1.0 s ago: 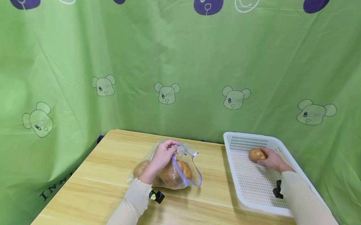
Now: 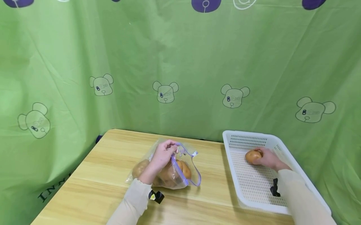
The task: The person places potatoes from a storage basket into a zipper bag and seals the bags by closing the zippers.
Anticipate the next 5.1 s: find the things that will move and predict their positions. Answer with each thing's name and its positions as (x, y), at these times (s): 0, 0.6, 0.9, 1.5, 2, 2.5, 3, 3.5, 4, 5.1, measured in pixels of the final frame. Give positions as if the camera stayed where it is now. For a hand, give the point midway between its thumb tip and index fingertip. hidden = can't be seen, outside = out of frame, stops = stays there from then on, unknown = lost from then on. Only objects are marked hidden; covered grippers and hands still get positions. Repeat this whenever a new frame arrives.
brown potato: (254, 157) (247, 159) (245, 157) (242, 151) (236, 149) (226, 153) (214, 162) (206, 166) (194, 171) (190, 163)
right hand: (261, 156) (255, 160) (252, 158) (248, 150) (242, 147) (231, 151) (218, 160) (211, 163) (201, 166) (200, 159)

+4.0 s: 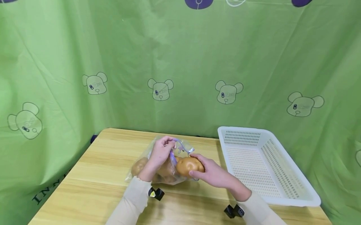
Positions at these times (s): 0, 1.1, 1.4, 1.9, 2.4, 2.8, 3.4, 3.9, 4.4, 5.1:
brown potato: (190, 166) (187, 159) (183, 160) hidden hidden hidden hidden hidden hidden hidden
clear zipper bag of potatoes with purple seal: (164, 165) (164, 164) (164, 164) (164, 166) (165, 166) (169, 159) (173, 159) (179, 156) (182, 154) (186, 157)
left hand: (185, 141) (187, 141) (187, 141) (187, 141) (184, 138) (177, 131) (168, 128) (161, 122) (165, 127) (165, 132)
right hand: (198, 162) (196, 155) (196, 160) (195, 161) (190, 171) (193, 163) (206, 139) (213, 131) (216, 129) (230, 125)

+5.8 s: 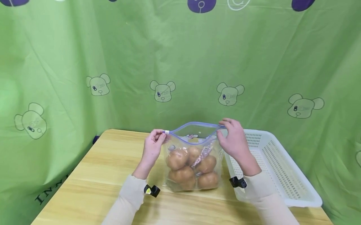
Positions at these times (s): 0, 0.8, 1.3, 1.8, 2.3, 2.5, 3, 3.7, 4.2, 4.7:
clear zipper bag of potatoes with purple seal: (193, 161) (191, 162) (191, 163) (190, 164) (190, 164) (189, 164) (190, 165) (190, 165) (188, 166) (186, 167)
left hand: (174, 133) (177, 133) (177, 134) (177, 135) (176, 135) (176, 136) (174, 135) (173, 135) (168, 134) (166, 134)
right hand: (227, 126) (182, 132) (180, 135) (180, 136) (183, 136) (182, 137) (189, 137) (194, 138) (205, 138) (217, 137)

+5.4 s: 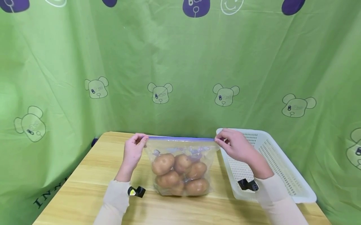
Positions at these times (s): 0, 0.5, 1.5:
clear zipper bag of potatoes with purple seal: (180, 167) (176, 165) (173, 160)
left hand: (157, 137) (155, 130) (157, 129)
right hand: (224, 141) (216, 135) (208, 129)

